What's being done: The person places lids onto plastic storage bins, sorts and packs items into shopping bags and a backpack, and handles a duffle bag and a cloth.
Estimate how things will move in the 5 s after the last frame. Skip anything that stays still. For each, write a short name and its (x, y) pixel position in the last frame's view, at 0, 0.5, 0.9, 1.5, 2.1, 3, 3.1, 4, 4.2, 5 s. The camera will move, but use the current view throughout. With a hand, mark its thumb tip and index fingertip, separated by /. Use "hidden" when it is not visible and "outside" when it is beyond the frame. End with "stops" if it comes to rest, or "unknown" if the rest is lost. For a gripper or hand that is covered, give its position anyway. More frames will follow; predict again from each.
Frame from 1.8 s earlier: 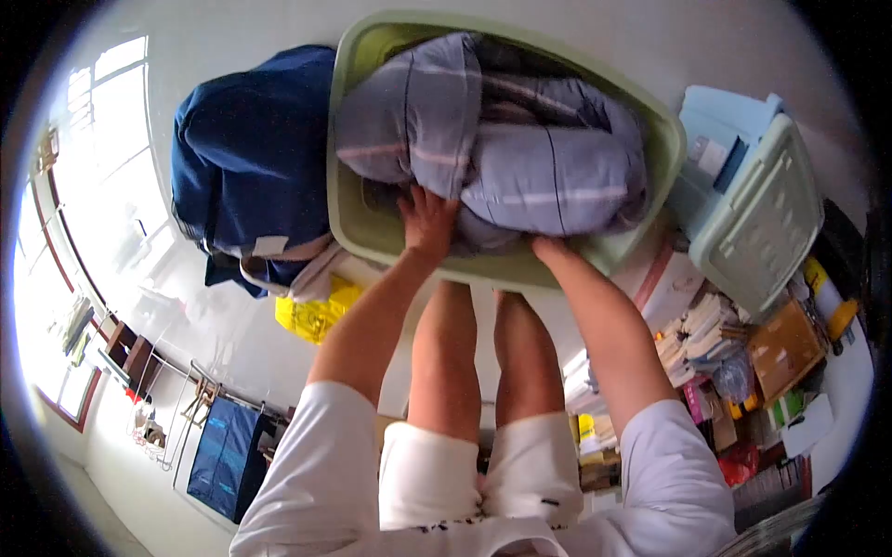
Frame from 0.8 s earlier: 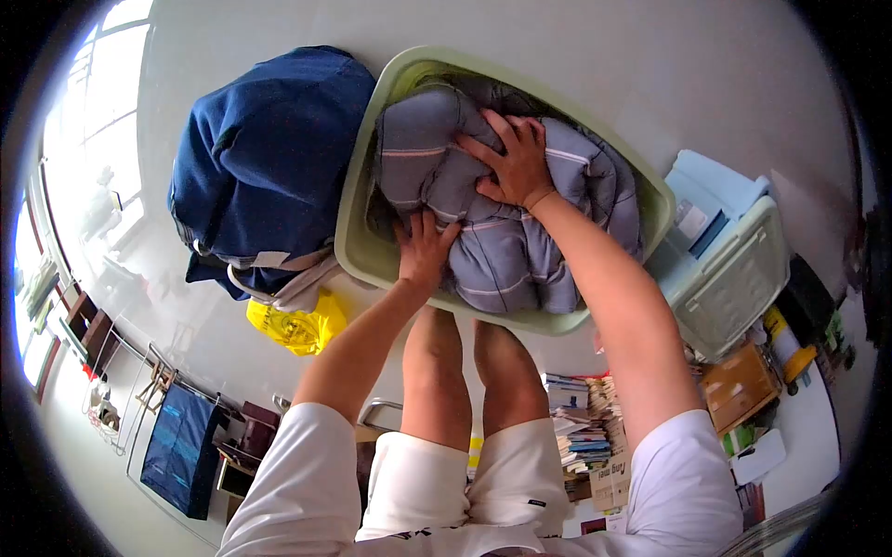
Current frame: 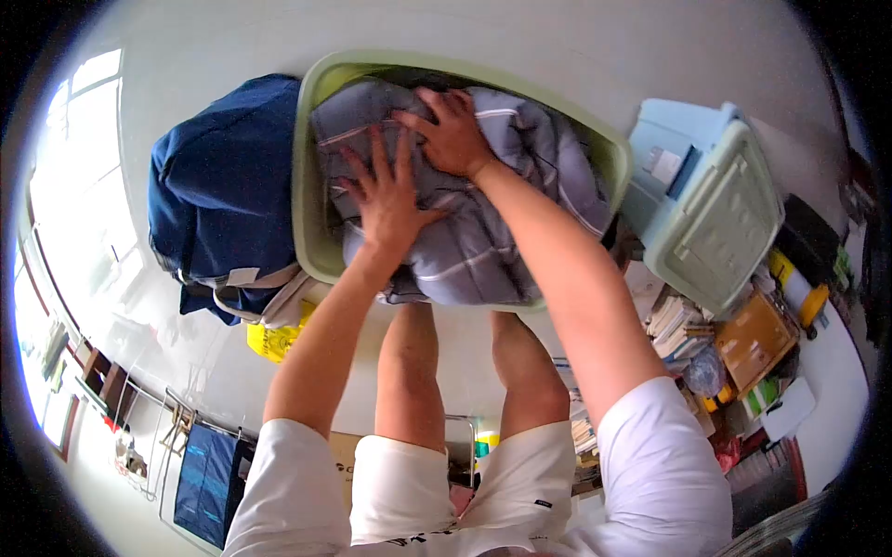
gray striped quilt: (460, 192) (496, 198) (526, 210) (523, 203) hidden hidden hidden hidden hidden hidden
green plastic bin lid: (718, 220) (718, 220) (722, 226) (677, 267) (516, 232) (501, 210) (502, 211) (493, 197) (528, 206) (585, 221)
left hand: (441, 212)/(406, 133) (455, 216)/(430, 142) (495, 215)/(492, 154) (509, 229)/(504, 157) (341, 269)/(305, 221) (385, 282)/(407, 272) (380, 283)/(403, 276) (597, 294)/(627, 260) (611, 220)/(637, 180) (585, 197)/(614, 161)
right hand: (427, 136)/(396, 114) (704, 281)/(716, 278) (693, 283)/(679, 280) (649, 362)/(643, 341) (473, 347)/(464, 343) (634, 246)/(637, 242) (634, 246)/(639, 241) (633, 250)/(636, 247) (624, 245)/(628, 245) (625, 243)/(628, 247)

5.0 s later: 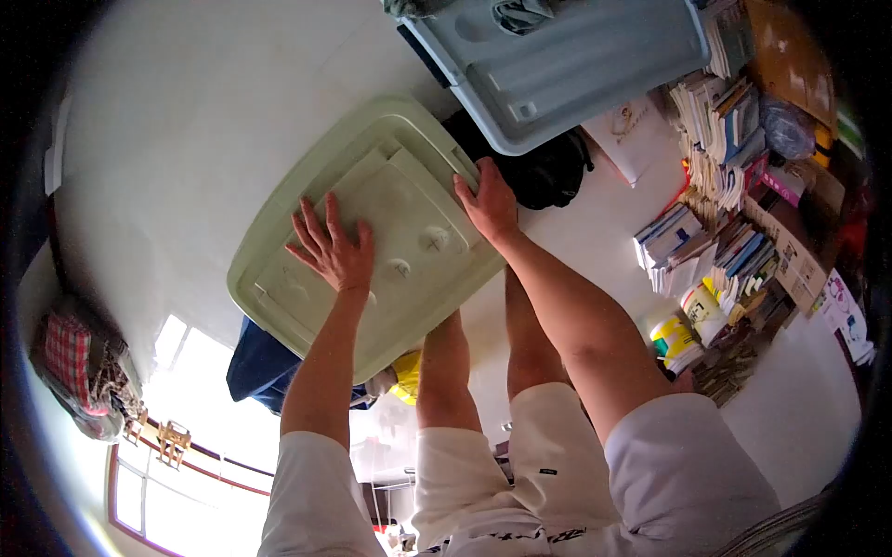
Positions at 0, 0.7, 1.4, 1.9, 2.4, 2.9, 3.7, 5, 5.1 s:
green plastic bin lid: (376, 237) (374, 234) (375, 240) (316, 306) (299, 315) (291, 313) (297, 315) stops
left hand: (359, 223)/(329, 194) (356, 223)/(328, 194) (354, 222)/(328, 197) (294, 344)/(258, 350) (279, 335)/(274, 336) (275, 320)/(276, 325) (273, 318)/(272, 329) (289, 333)/(284, 337) (291, 333)/(285, 336)
right hand: (456, 179)/(481, 164) (457, 177)/(475, 151) (463, 194)/(483, 171) (404, 242)/(401, 219) (238, 304)/(219, 285) (233, 294)/(221, 276) (235, 293)/(229, 271) stops

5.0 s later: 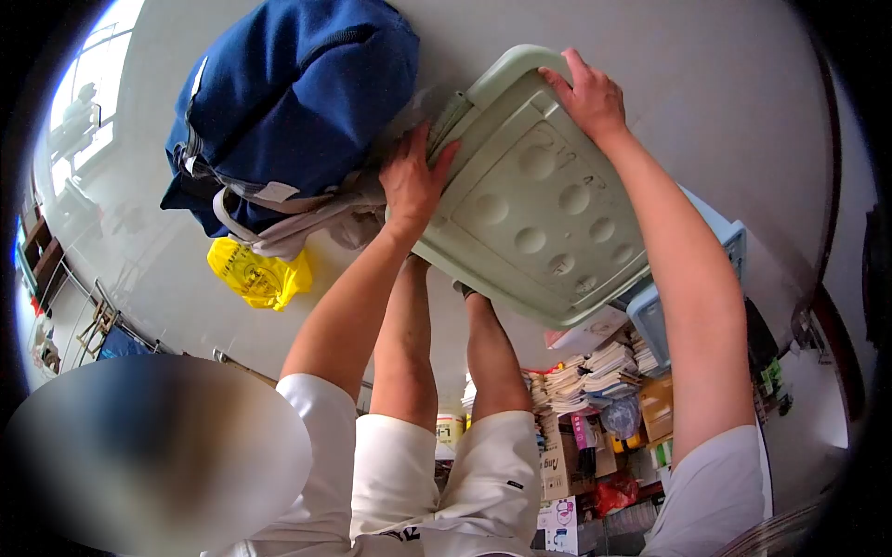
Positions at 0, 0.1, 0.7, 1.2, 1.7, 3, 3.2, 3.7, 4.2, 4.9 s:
green plastic storage bin: (537, 198) (537, 198) (537, 204) (541, 205) (511, 272) (417, 438) (404, 428) (422, 412) (439, 418) (442, 417)
green plastic bin lid: (537, 188) (537, 190) (552, 201) (560, 220) (498, 250) (411, 429) (397, 419) (420, 419) (438, 425) (525, 453)
left hand: (455, 145)/(426, 126) (454, 148)/(427, 126) (465, 148)/(442, 122) (459, 117)/(436, 107) (440, 213)/(425, 183) (455, 485)/(463, 478) (434, 474)/(445, 464) (439, 437)/(448, 428) (465, 444)/(468, 444) (442, 447)/(443, 446)
right hand: (542, 71)/(568, 60) (543, 72)/(567, 60) (572, 83)/(609, 66) (622, 307)/(610, 299) (573, 341)/(556, 334) (354, 433)/(356, 421) (343, 421)/(349, 407) (371, 432)/(372, 418) (398, 427)/(397, 418) (420, 434)/(413, 424)

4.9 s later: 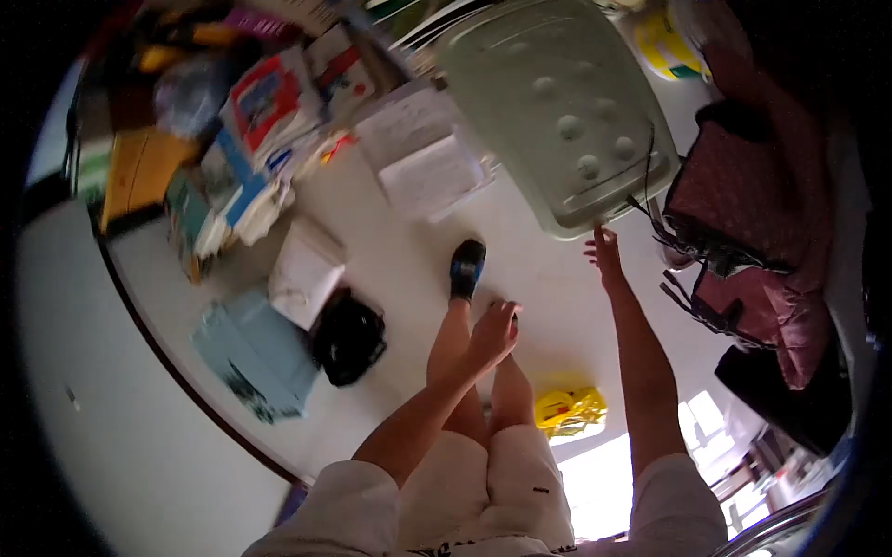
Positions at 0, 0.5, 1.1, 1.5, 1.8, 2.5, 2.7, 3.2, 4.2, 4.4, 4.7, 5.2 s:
blue lidded storage bin: (255, 355) (255, 355) (255, 355) (264, 363) (284, 388) (298, 397) (298, 400) (300, 394) (291, 466) (286, 491) (308, 549) (389, 548)
left hand: (514, 323)/(518, 308) (409, 424)/(402, 416) (302, 420)/(299, 423) (290, 416)/(301, 415) (314, 443)/(325, 444) (316, 456)/(321, 455) (313, 458)/(317, 458) (311, 453)/(317, 453) (290, 518)/(294, 517) (267, 539)/(268, 535) outside outside
right hand: (597, 224)/(597, 230) (485, 376)/(489, 373) (266, 399)/(253, 391) (253, 389)/(240, 386) (268, 411)/(260, 412) (247, 381)/(245, 370) (246, 383)/(245, 375) (243, 385)/(240, 374) (233, 461)/(235, 451) (248, 523)/(252, 516) outside outside

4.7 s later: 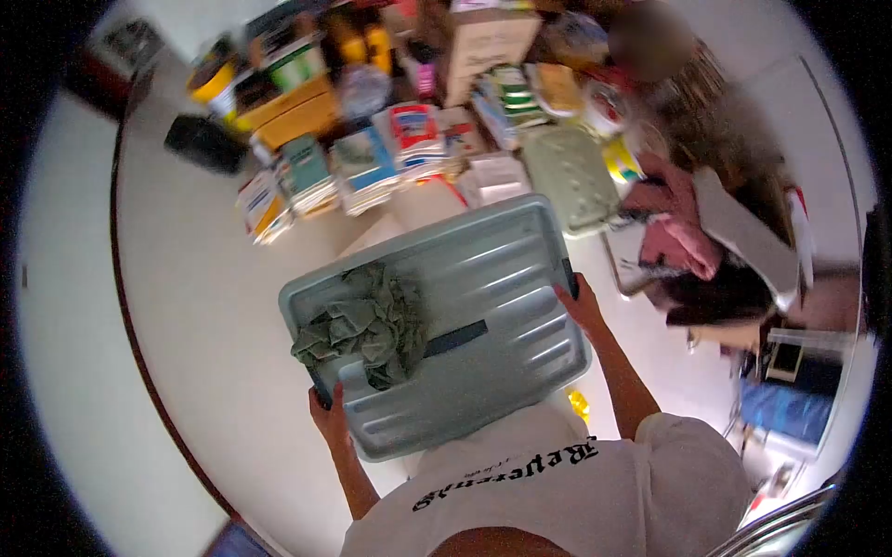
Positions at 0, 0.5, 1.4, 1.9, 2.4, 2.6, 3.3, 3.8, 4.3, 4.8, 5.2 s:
blue lidded storage bin: (436, 330) (554, 268) (579, 174) (576, 170) (583, 160) stops
yellow plastic shopping bag: (578, 404) (578, 404) (578, 404) (578, 404) (578, 404) (578, 404) (578, 404) (578, 404) (550, 413) (557, 421) (558, 418)
left hand: (337, 385)/(330, 386) (496, 218)/(479, 218) (577, 94)/(558, 85) (580, 97)/(579, 80) (587, 239)/(589, 239) (586, 252)/(584, 252) (598, 412)/(599, 407) (584, 403)/(583, 399) (557, 395)/(557, 387) (571, 406)/(570, 405) (570, 398)/(572, 394)
right hand: (557, 288)/(565, 281) (645, 290)/(644, 294) (645, 209)/(641, 218) (643, 212)/(642, 224) (596, 361)/(591, 361) (561, 406)/(555, 404) (506, 488)/(502, 484) (562, 440)/(558, 441) (559, 407)/(564, 410) (568, 442)/(567, 437) (569, 427)/(565, 427)

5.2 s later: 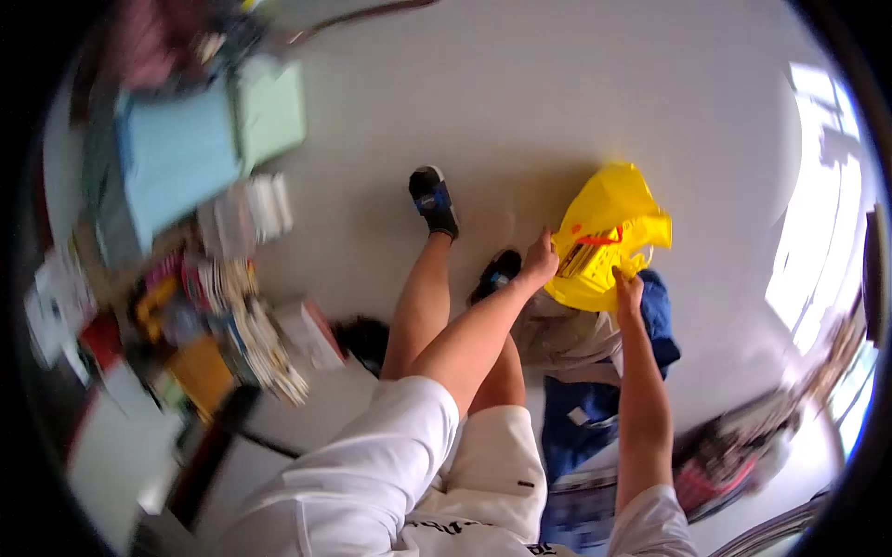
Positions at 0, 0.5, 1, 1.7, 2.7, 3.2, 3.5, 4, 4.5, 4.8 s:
yellow plastic shopping bag: (608, 237) (449, 260) (316, 299) (256, 301) (248, 295) (242, 280) stops
white paper gift bag: (309, 334) (309, 334) (309, 334) (309, 334) (309, 334) (309, 334) (309, 334) (312, 338) (290, 362) (283, 351)
left hand: (551, 245)/(552, 229) (397, 321)/(396, 314) (297, 349)/(294, 341) (234, 341)/(237, 338) (216, 321)/(221, 317) (297, 358)/(308, 362) (328, 373)/(341, 369) (336, 364)/(337, 359) (298, 380)/(302, 380) (287, 370)/(290, 372)
right hand: (614, 268)/(614, 267) (434, 283)/(454, 282) (269, 312)/(278, 305) (216, 320)/(218, 310) (204, 313)/(203, 313) (272, 332)/(270, 329) (306, 357)/(301, 352) (316, 364)/(310, 356) (282, 384)/(271, 369) (261, 361)/(260, 354)

